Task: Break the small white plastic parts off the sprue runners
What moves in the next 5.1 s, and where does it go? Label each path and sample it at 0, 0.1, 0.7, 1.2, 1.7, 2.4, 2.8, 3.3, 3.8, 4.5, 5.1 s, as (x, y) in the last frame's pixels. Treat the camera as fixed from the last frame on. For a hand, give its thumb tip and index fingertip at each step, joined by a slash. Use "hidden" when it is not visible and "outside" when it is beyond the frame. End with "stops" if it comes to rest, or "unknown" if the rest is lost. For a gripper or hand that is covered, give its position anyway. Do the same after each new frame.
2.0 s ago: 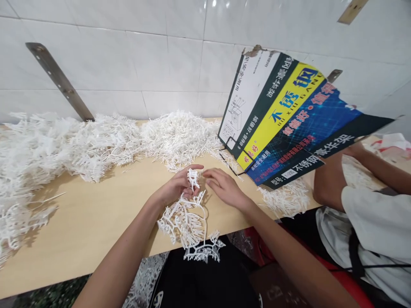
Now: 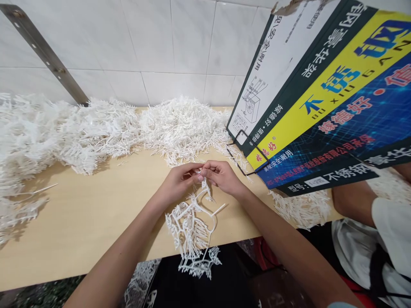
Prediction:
white plastic sprue runner: (195, 227) (193, 227) (195, 235) (198, 227) (196, 230) (196, 229) (196, 224) (197, 222) (197, 225) (196, 231) (202, 225)
left hand: (205, 177)/(208, 171) (202, 173)/(202, 176) (203, 176)/(198, 186) (203, 176)/(200, 183) (201, 168)/(195, 180) (183, 158)/(184, 169) (187, 164)/(189, 165) (196, 172)/(199, 171) (198, 176)/(198, 182) (201, 183)/(195, 191) (197, 188)/(191, 194)
right hand: (200, 170)/(203, 176) (199, 172)/(202, 175) (209, 176)/(208, 180) (201, 171)/(203, 174) (206, 166)/(202, 176) (194, 183)/(195, 177) (196, 174)/(200, 167) (199, 171)/(202, 160) (198, 176)/(203, 176) (201, 182)/(204, 184) (217, 170)/(217, 184)

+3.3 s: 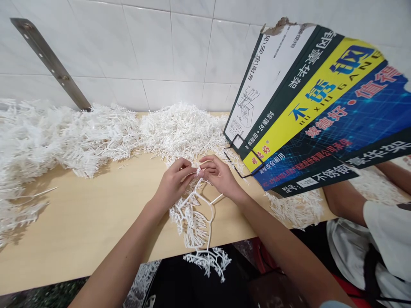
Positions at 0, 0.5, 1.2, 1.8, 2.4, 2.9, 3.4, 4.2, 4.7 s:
white plastic sprue runner: (196, 222) (196, 225) (195, 231) (201, 224) (202, 224) (200, 226) (204, 219) (225, 224) (208, 248)
left hand: (195, 174)/(199, 173) (197, 178)/(198, 184) (200, 185)/(195, 192) (197, 188)/(191, 195) (205, 178)/(203, 167) (202, 184)/(196, 192) (191, 165)/(192, 167) (200, 212)/(207, 184) (190, 213)/(195, 185)
right hand: (198, 173)/(201, 163) (198, 178)/(202, 178) (200, 183)/(203, 185) (215, 172)/(216, 185) (203, 164)/(205, 174) (206, 170)/(209, 181) (214, 161)/(213, 165) (312, 229)/(300, 237) (246, 275)/(239, 283)

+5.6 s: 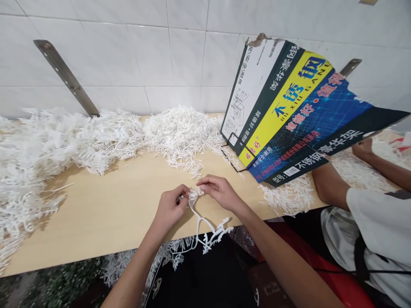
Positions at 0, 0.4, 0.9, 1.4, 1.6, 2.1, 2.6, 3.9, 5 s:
white plastic sprue runner: (199, 227) (200, 227) (200, 229) (200, 232) (200, 229) (193, 232) (195, 225) (195, 222) (198, 220)
left hand: (184, 198)/(189, 198) (187, 199)/(188, 195) (199, 198)/(197, 204) (198, 202)/(195, 207) (200, 200)/(194, 210) (196, 200)/(192, 209) (197, 195)/(192, 206) (194, 193)/(190, 203) (196, 193)/(199, 196)
right hand: (199, 188)/(195, 184) (196, 196)/(192, 189) (197, 192)/(197, 193) (197, 191)/(199, 196) (197, 191)/(199, 196) (207, 173)/(207, 178) (196, 190)/(197, 195) (197, 188)/(197, 190) (203, 178)/(197, 172)

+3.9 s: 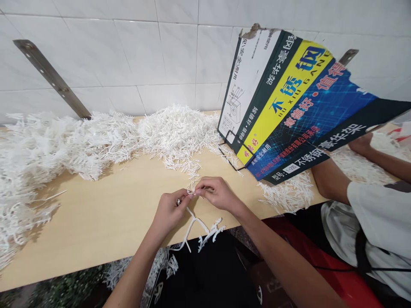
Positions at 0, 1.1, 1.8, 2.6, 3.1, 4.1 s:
left hand: (192, 195)/(188, 206) (194, 195)/(197, 198) (194, 196)/(198, 197) (193, 195)/(195, 199) (193, 197)/(196, 202) (192, 201)/(195, 207)
right hand: (195, 190)/(195, 192) (201, 180)/(194, 174) (196, 190)/(200, 198) (195, 189)/(193, 194) (205, 177)/(205, 186) (213, 170)/(210, 180)

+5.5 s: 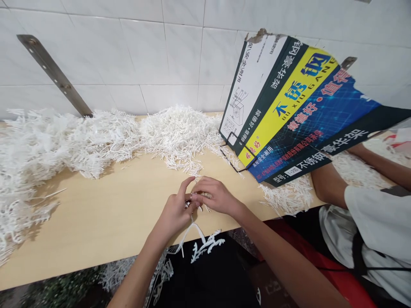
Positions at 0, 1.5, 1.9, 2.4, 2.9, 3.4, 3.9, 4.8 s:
white plastic sprue runner: (192, 231) (200, 234) (200, 224) (202, 222) (200, 225) (197, 229) (194, 235) (198, 235)
left hand: (196, 202)/(195, 178) (179, 186)/(187, 178) (175, 182)/(179, 181) (194, 191)/(194, 191) (196, 193)/(188, 203) (193, 192)/(190, 201) (193, 193)/(188, 204) (197, 196)/(191, 208)
right hand: (193, 196)/(192, 197) (186, 207)/(186, 200) (194, 190)/(194, 189) (195, 193)/(195, 183) (195, 189)/(195, 187) (197, 179)/(191, 182) (202, 174)/(200, 173) (199, 177)/(197, 173)

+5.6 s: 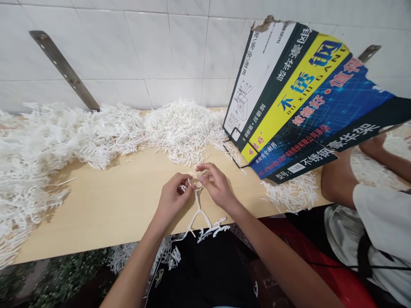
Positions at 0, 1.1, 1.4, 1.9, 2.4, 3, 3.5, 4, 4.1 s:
white plastic sprue runner: (200, 216) (198, 221) (198, 222) (201, 221) (201, 221) (202, 222) (203, 226) (203, 219) (203, 219)
left hand: (194, 183)/(194, 181) (191, 184)/(193, 183) (191, 181)/(194, 185) (200, 193)/(196, 168) (198, 192)/(199, 178) (196, 190)/(196, 198) (194, 198)/(190, 211) (178, 196)/(176, 206) (185, 190)/(182, 199)
right hand: (197, 176)/(195, 169) (192, 185)/(192, 185) (192, 187)/(194, 187) (194, 186)/(196, 188) (194, 186)/(196, 189) (196, 188)/(196, 191) (198, 192)/(197, 196) (196, 185)/(196, 188) (195, 185)/(196, 187)

